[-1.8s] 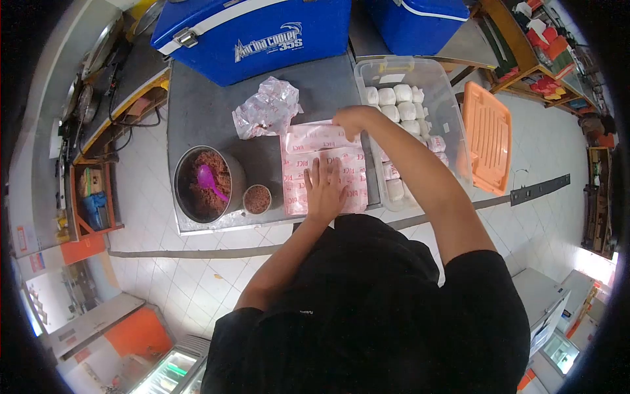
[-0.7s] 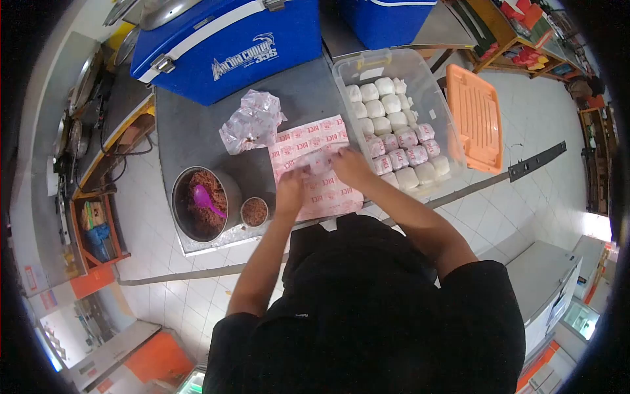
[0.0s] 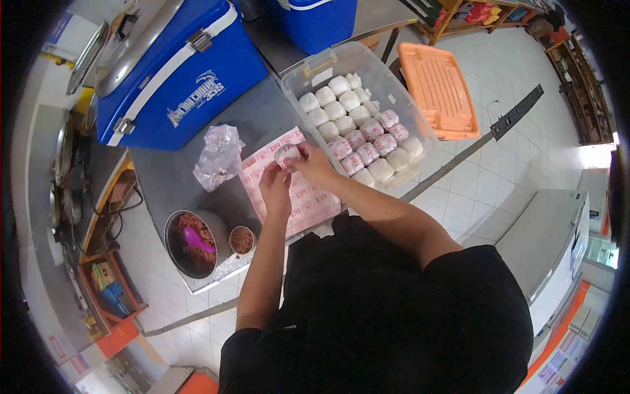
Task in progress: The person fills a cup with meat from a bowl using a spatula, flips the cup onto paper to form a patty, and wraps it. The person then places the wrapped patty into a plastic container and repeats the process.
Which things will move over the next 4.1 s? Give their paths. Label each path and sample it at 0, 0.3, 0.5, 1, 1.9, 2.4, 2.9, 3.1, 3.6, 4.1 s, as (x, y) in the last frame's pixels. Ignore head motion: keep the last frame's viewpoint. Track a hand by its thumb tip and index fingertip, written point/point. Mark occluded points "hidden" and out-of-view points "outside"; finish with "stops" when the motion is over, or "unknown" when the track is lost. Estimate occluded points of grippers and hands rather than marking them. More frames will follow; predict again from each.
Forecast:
small white cup: (241, 240) (241, 240) (241, 240) (242, 239) (172, 244) (161, 253) (160, 250) (151, 256) (173, 252) (164, 254)
purple plastic spatula: (196, 240) (196, 240) (196, 240) (196, 240) (196, 240) (185, 240) (197, 257) (188, 251) (155, 250) (184, 244)
patty in pink printed paper: (287, 156) (315, 171) (354, 132) (357, 140) hidden hidden hidden hidden hidden hidden
round brown patty: (241, 240) (241, 240) (241, 240) (242, 238) (292, 177) stops
left hand: (285, 169)/(277, 161) (311, 169)/(301, 153) (287, 197)/(264, 181) (263, 234)/(224, 244) (181, 249)/(164, 245) (166, 260)/(151, 254) (167, 253)/(147, 251) (146, 266)/(142, 253) (158, 254)/(162, 241) (155, 261)/(152, 249)
right hand: (285, 163)/(294, 158) (321, 184)/(322, 167) (354, 137)/(354, 123) (356, 137)/(347, 134) (214, 213)/(206, 204) (186, 241)/(189, 238) (198, 259)/(206, 255) (189, 254)/(194, 250) (164, 256)/(164, 250) (190, 245)/(198, 244)

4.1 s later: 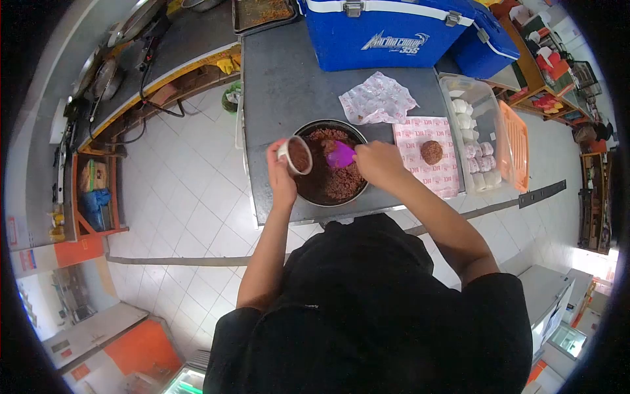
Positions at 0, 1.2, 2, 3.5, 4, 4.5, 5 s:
small white cup: (295, 156) (310, 160) (310, 164) (322, 206) (380, 172) (389, 162) (389, 162)
purple plastic spatula: (343, 155) (321, 162) (326, 151) (325, 176) stops
round metal bowl of meat: (328, 163) (328, 163) (328, 163) (319, 159) stops
round brown patty: (299, 156) hidden (311, 162) (324, 206) (381, 170) (390, 161) (390, 161)
left hand: (283, 156)/(285, 140) (295, 148)/(306, 144) (310, 159)/(297, 153) (330, 231)/(315, 191) (396, 180)/(368, 170) (425, 198)/(429, 188) (427, 181)/(420, 167)
right hand: (360, 157)/(364, 162) (341, 186)/(335, 168) (335, 165)/(340, 169) (367, 155)/(354, 135) (452, 191)/(447, 176) (454, 190)/(452, 179) (455, 176)/(451, 172)

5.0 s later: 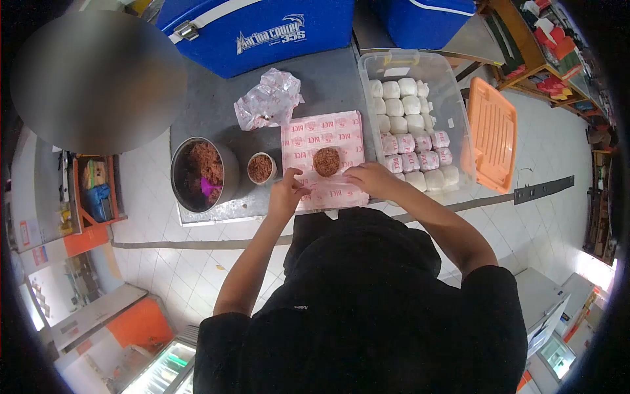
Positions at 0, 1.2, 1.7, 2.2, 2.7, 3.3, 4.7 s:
small white cup: (261, 168) (261, 168) (261, 168) (261, 168) (261, 168) (261, 168) (296, 165)
pink printed wrapping paper: (324, 158) (319, 143) (321, 158) (325, 157) (327, 153) (353, 160) hidden
left hand: (309, 190)/(299, 174) (347, 182)/(336, 155) (324, 195)/(324, 176) (309, 172)/(310, 160) (311, 159)/(310, 155) (359, 163)/(345, 141) (300, 183)/(290, 152)
right hand: (349, 183)/(349, 177) (332, 141)/(332, 136) (329, 176)/(330, 155) (348, 165)/(349, 161) (336, 152)/(339, 149) (361, 171)/(366, 159) (395, 107)/(396, 92)

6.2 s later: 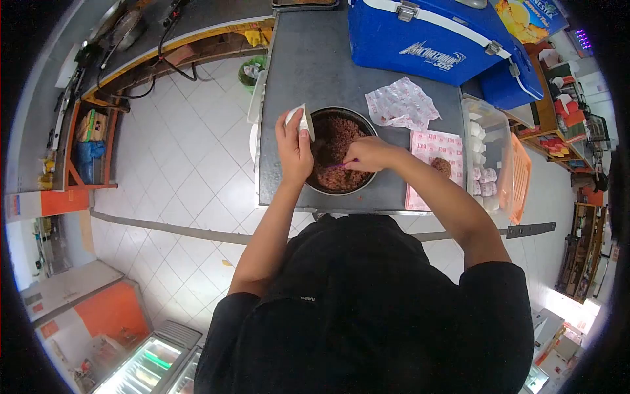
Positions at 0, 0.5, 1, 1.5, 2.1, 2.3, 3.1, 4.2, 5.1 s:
small white cup: (301, 124) (335, 142) (316, 140) (294, 130) (290, 132) (290, 131) (295, 131) (318, 147) (380, 178)
purple plastic spatula: (342, 165) (342, 134) (350, 141) (339, 126) (325, 131) (318, 132) (336, 175) (335, 147) (338, 149)
round brown patty: hidden (335, 145) (316, 139) (297, 129) (292, 130) (292, 129) (299, 130) hidden (382, 178)
left hand: (304, 131)/(301, 111) (319, 134)/(340, 129) (299, 140)/(310, 121) (286, 138)/(282, 119) (284, 139)/(276, 121) (285, 139)/(274, 121) (294, 137)/(284, 117) (307, 138)/(322, 132) (404, 186)/(376, 174)
right hand: (350, 169)/(351, 166) (368, 148)/(369, 141) (370, 160)/(366, 170) (357, 141)/(357, 140) (335, 145)/(335, 145) (333, 143)/(332, 142) (353, 174)/(354, 175) (360, 156)/(364, 164) (457, 214)/(454, 200)

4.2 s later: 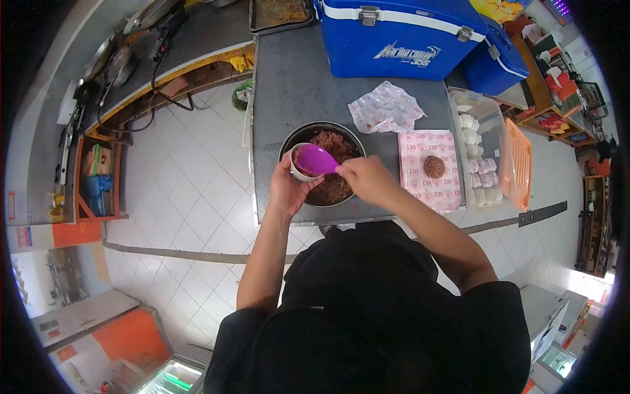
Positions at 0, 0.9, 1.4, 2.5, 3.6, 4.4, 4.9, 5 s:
small white cup: (305, 163) (381, 185) stops
pink printed wrapping paper: (429, 170) (429, 170) (431, 169) (432, 158) (432, 169) (442, 159) (465, 168) (480, 168)
left hand: (289, 156)/(304, 148) (396, 189)/(365, 182) (421, 205)/(423, 195) (453, 190)/(451, 169) (422, 187)/(425, 173) (438, 160)/(435, 157) (473, 172)/(462, 153) (483, 179)/(474, 152)
right hand: (340, 166)/(346, 173) (456, 210)/(452, 196) (454, 197)/(453, 195) (454, 160)/(449, 151) (447, 181)/(448, 173) (448, 155)/(449, 158) (472, 178)/(472, 167) (483, 175)/(486, 163)

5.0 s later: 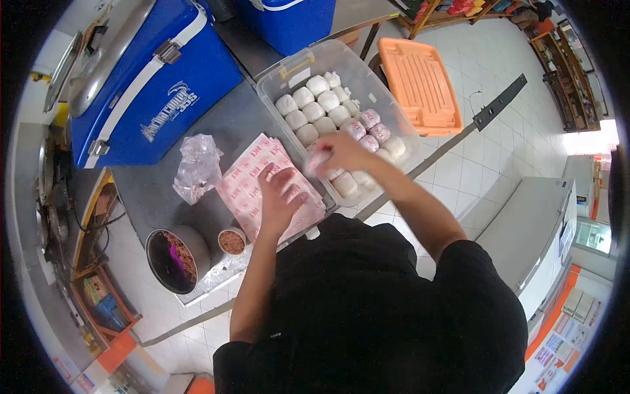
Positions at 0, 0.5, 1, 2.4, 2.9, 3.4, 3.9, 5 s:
small white cup: (232, 241) (232, 241) (237, 233) (136, 280) (139, 273) (139, 273) (162, 266) (160, 291)
purple plastic spatula: (176, 256) (176, 256) (176, 256) (173, 268) (176, 262) (180, 256) (145, 268) (168, 253)
pink printed wrapping paper: (317, 164) (395, 148) (381, 133) hidden hidden hidden hidden hidden
round brown patty: (231, 242) (231, 242) (237, 233) (252, 198) stops
left hand: (304, 194)/(277, 166) (247, 258)/(206, 261) (252, 234)/(212, 232) (143, 284)/(127, 283) (143, 274)/(129, 274) (132, 283)/(130, 269) (151, 272)/(155, 259) (152, 305)/(151, 284)
right hand: (323, 172)/(321, 152) (403, 152)/(391, 147) (396, 148)/(389, 145) (165, 265)/(165, 260) (177, 271)/(179, 267) (173, 267)/(177, 262) (147, 280)/(147, 276) (165, 260)/(170, 252)

